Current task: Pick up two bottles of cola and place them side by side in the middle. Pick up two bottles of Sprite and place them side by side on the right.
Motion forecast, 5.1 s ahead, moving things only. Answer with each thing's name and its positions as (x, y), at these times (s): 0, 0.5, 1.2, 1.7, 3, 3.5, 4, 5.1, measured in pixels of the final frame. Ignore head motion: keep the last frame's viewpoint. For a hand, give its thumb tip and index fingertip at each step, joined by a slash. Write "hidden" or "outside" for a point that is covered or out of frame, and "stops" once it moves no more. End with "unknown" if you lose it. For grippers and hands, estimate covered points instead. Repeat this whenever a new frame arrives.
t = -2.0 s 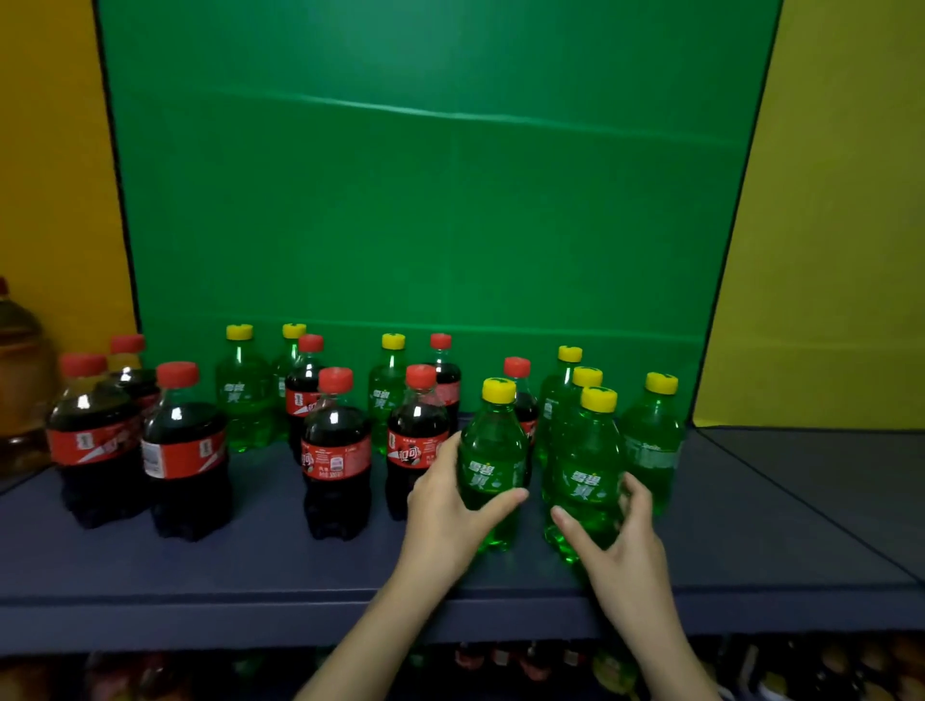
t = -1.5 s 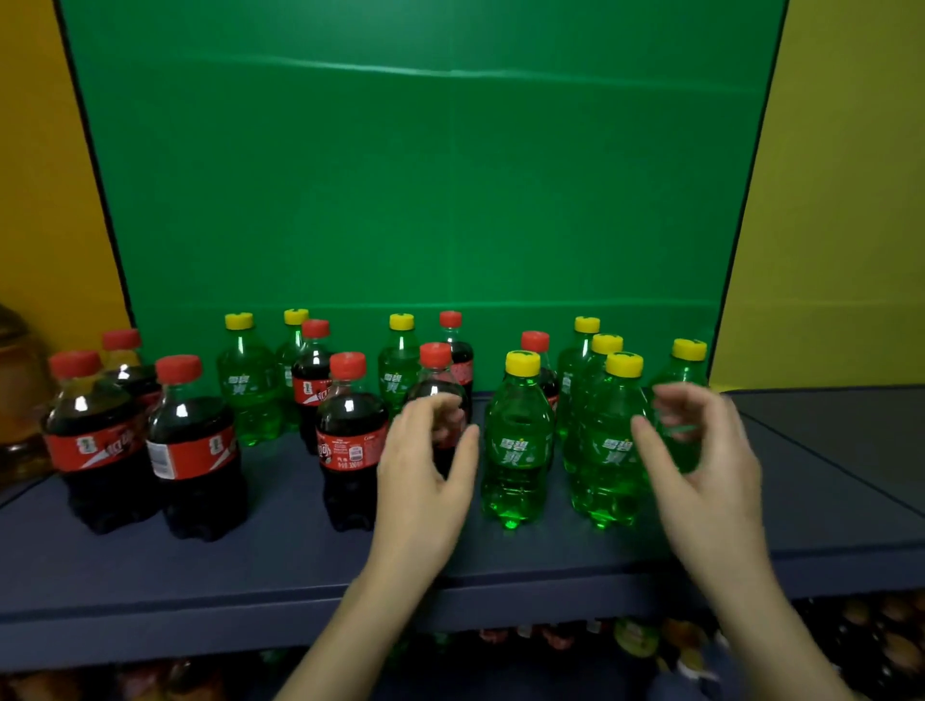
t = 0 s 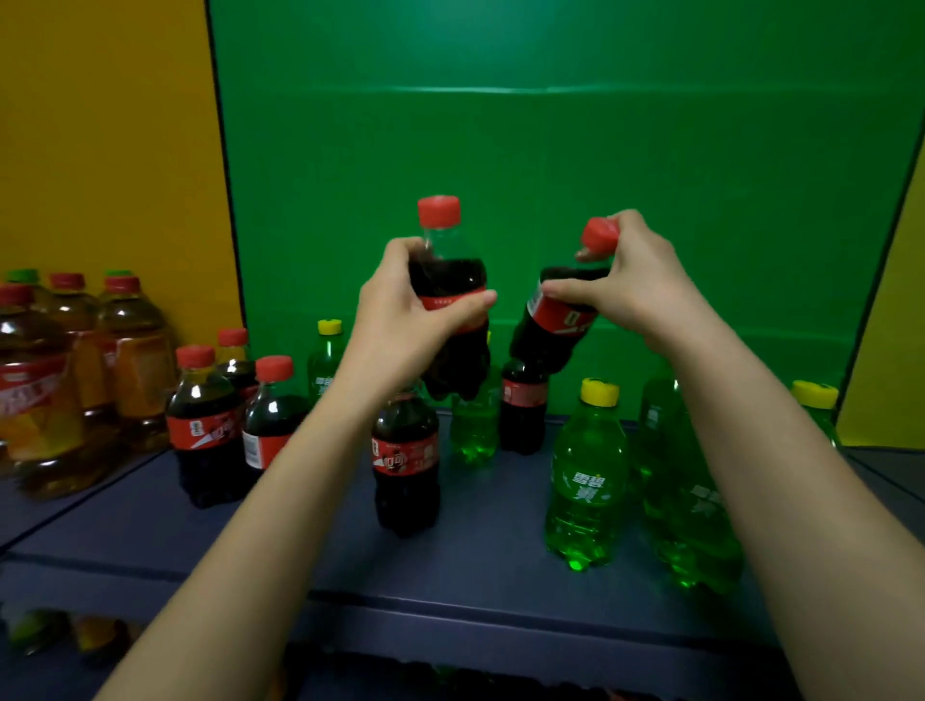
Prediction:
small cola bottle: (451, 301) (340, 236) (311, 365) (313, 390) stops
small cola bottle: (561, 306) (464, 312) (437, 422) (428, 419) stops
green Sprite bottle: (328, 364) (328, 364) (328, 364) (328, 364) (330, 355) (340, 311) (383, 178) (540, 421)
green Sprite bottle: (372, 361) (372, 361) (372, 361) (372, 361) (370, 366) (392, 307) (501, 201) (619, 401)
left hand: (494, 292)/(446, 253) (376, 220)/(345, 193) (330, 388)/(341, 344) (325, 387)/(333, 355) (331, 362)/(330, 347) (352, 311)/(338, 289) (392, 167)/(380, 121) (566, 419)/(541, 372)
right hand: (537, 280)/(590, 233) (431, 289)/(483, 247) (397, 405)/(424, 362) (379, 366)/(409, 355) (364, 370)/(378, 356) (371, 301)/(406, 287) (477, 184)/(504, 158) (589, 391)/(605, 365)

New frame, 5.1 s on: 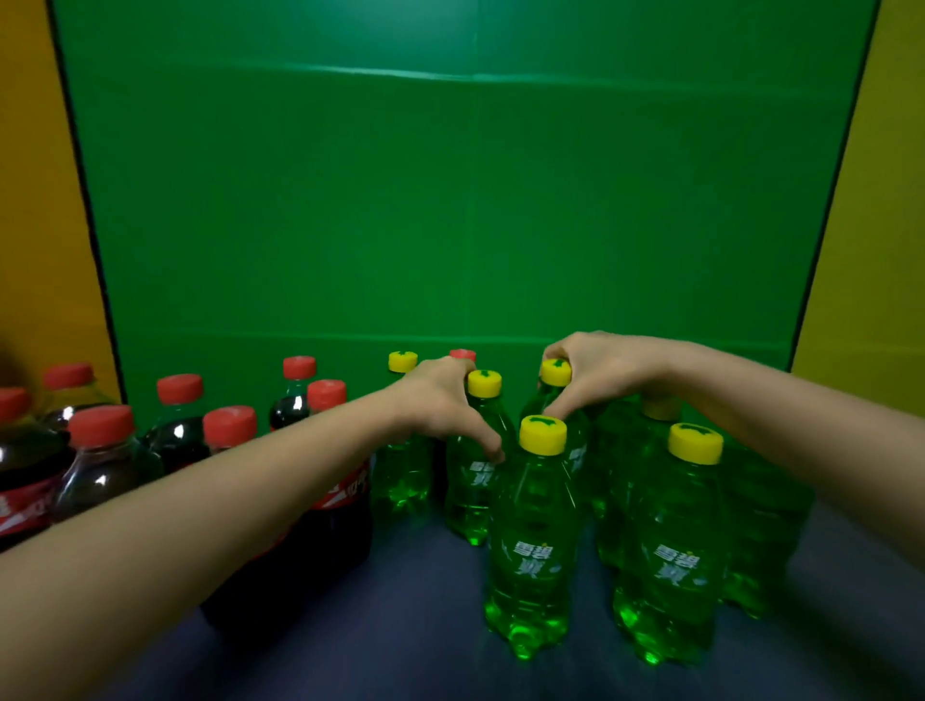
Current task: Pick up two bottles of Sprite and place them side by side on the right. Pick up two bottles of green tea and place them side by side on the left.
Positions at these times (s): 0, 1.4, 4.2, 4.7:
green Sprite bottle: (403, 451) (404, 426) hidden hidden
small cola bottle: (462, 357) (454, 415) hidden hidden
left hand: (507, 459)/(478, 401) (412, 414)/(409, 383) unknown
right hand: (533, 423)/(550, 391) (457, 396)/(443, 374) unknown

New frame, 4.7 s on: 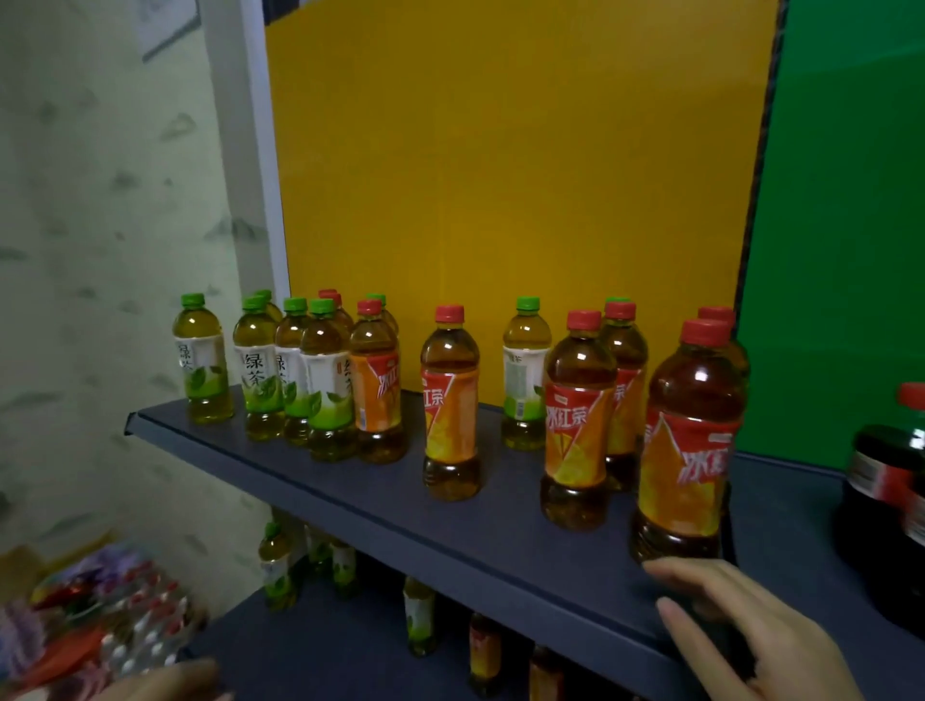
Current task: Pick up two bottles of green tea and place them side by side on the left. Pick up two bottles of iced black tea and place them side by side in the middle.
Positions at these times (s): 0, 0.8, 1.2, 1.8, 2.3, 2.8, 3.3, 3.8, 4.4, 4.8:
green tea bottle: (526, 373) (526, 373) (526, 373) (522, 372) (520, 357) (475, 215) (298, 147) (131, 277) (137, 355) (148, 347)
green tea bottle: (601, 349) (601, 349) (601, 349) (594, 361) (604, 337) (556, 200) (414, 123) (263, 281) (223, 371) (220, 372)

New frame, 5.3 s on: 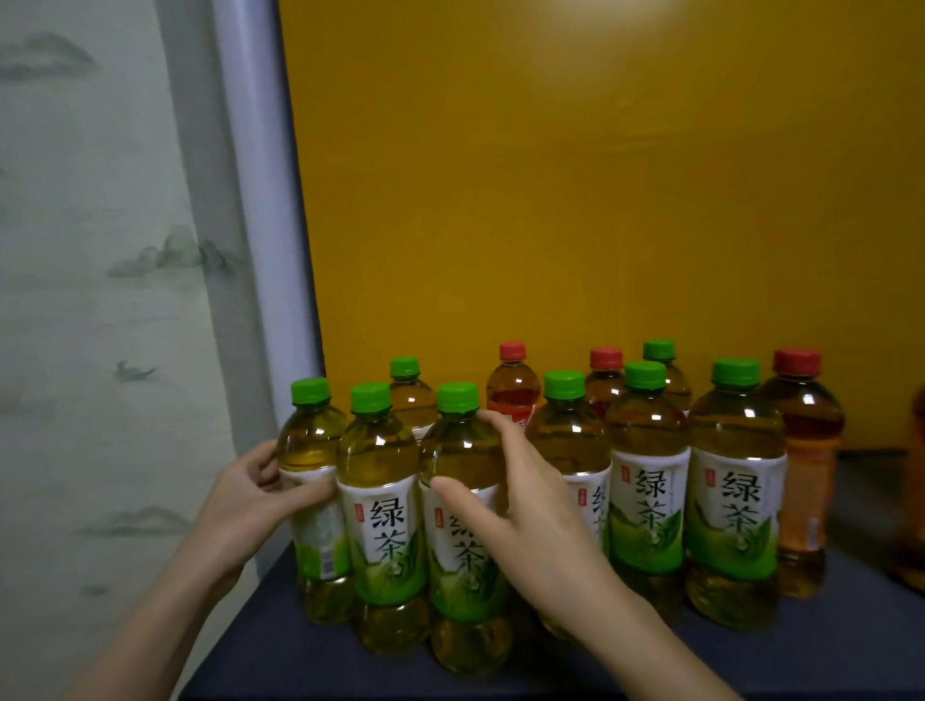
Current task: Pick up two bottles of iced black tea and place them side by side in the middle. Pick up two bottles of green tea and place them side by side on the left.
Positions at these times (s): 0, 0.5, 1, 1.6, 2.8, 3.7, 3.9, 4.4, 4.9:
green tea bottle: (315, 499) (324, 484) (333, 425) stops
green tea bottle: (464, 528) (459, 513) (450, 502) stops
iced black tea bottle: (512, 390) (512, 390) (512, 390) (512, 390) (512, 412) (511, 229) (530, 169) outside outside
iced black tea bottle: (604, 384) (604, 384) (604, 384) (604, 384) (590, 392) (607, 228) (649, 162) outside outside
left hand: (339, 496)/(325, 442) (356, 475)/(345, 431) (507, 309)/(481, 286) (520, 376)/(498, 343) (536, 393)/(518, 375) (528, 200)/(512, 166) (550, 138)/(529, 101) outside outside
right hand: (430, 475)/(474, 385) (454, 468)/(496, 383) (647, 288)/(622, 278) (616, 388)/(585, 373) (581, 391)/(597, 380) (590, 177)/(606, 156) (637, 102)/(653, 70) outside outside

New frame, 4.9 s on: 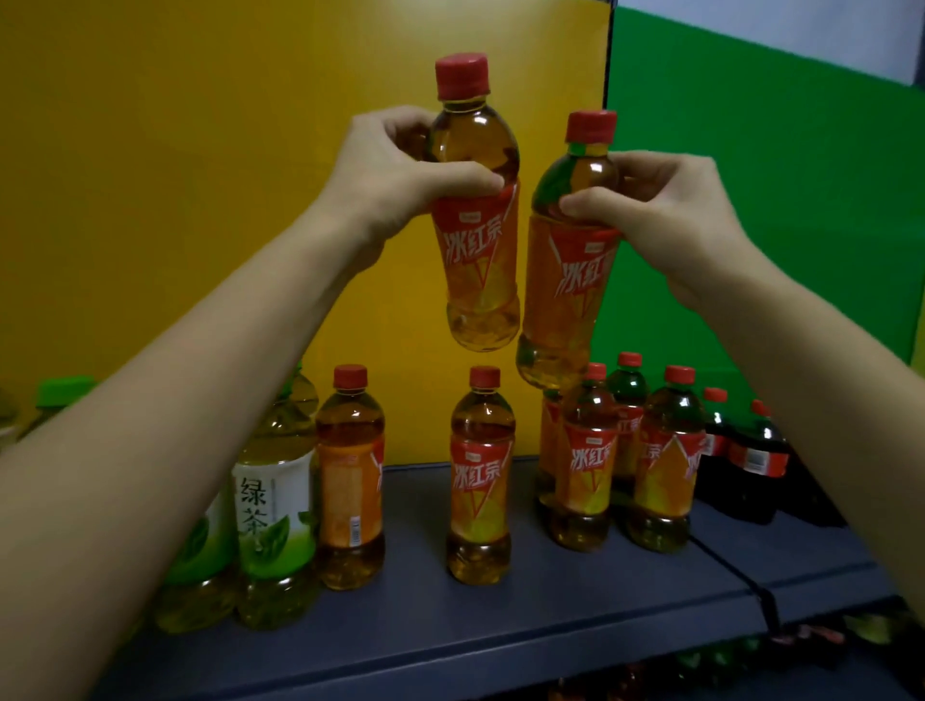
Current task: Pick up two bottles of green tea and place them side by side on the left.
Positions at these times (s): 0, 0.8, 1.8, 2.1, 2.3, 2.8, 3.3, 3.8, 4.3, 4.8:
iced black tea bottle: (474, 205) (462, 357) (441, 435) (416, 381) stops
iced black tea bottle: (571, 253) (517, 372) (498, 439) (495, 404) stops
green tea bottle: (199, 549) (199, 549) (199, 549) (199, 549) (199, 549) (199, 549) (199, 549) (179, 477) (147, 452) (99, 445)
green tea bottle: (275, 506) (275, 506) (275, 506) (275, 506) (275, 506) (275, 506) (275, 506) (272, 484) (307, 467) (341, 453)
left hand: (501, 177)/(476, 142) (484, 332)/(453, 316) (452, 403)/(440, 400) (459, 373)/(429, 374) (422, 389)/(431, 384) (186, 589)/(195, 578) (193, 599)/(142, 517) (226, 537)/(166, 483) (209, 493)/(125, 446) (298, 479)/(248, 431)
right hand: (558, 194)/(567, 169) (502, 327)/(523, 301) (480, 387)/(490, 378) (507, 378)/(516, 355) (530, 386)/(524, 345) (332, 538)/(319, 504) (250, 549)/(293, 470) (234, 534)/(292, 463) (276, 505)/(326, 446) (316, 488)/(345, 449)

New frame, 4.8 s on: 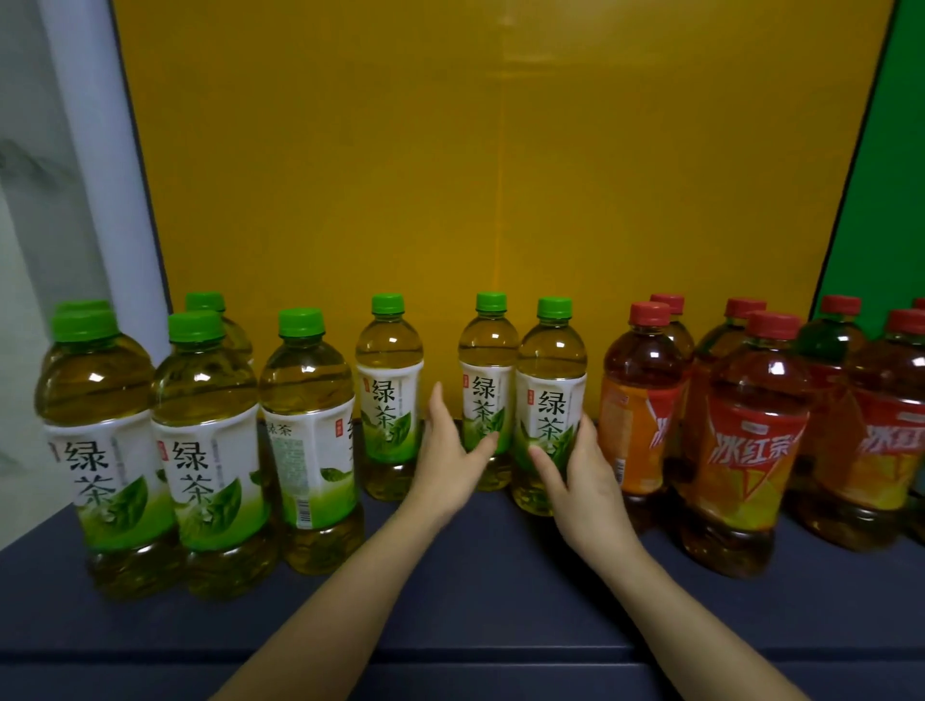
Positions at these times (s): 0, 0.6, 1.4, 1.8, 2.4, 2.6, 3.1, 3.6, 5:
green tea bottle: (210, 457) (210, 457) (210, 457) (217, 455) (260, 453) (310, 454) (454, 436) (462, 425) (473, 424)
green tea bottle: (549, 408) (527, 394) (520, 391) stops
green tea bottle: (488, 390) (463, 394) (442, 392) stops
green tea bottle: (309, 442) (309, 442) (309, 442) (318, 440) (355, 445) (415, 448) (535, 436) (539, 425) (543, 426)
green tea bottle: (224, 330) (224, 330) (224, 330) (224, 330) (224, 330) (224, 330) (224, 330) (224, 330) (225, 388)
left hand: (502, 431)/(443, 376) (486, 439)/(445, 404) (379, 501)/(393, 485) (225, 531)/(157, 479) (295, 515)/(247, 467) (340, 532)/(300, 468) (484, 508)/(445, 451) (481, 495)/(449, 434) (256, 425)/(211, 405)
right hand: (528, 444)/(553, 403) (515, 433)/(545, 389) (471, 449)/(478, 405) (302, 530)/(323, 431) (335, 523)/(355, 452) (379, 523)/(418, 448) (498, 500)/(527, 442) (512, 499)/(550, 423) (352, 456)/(398, 400)

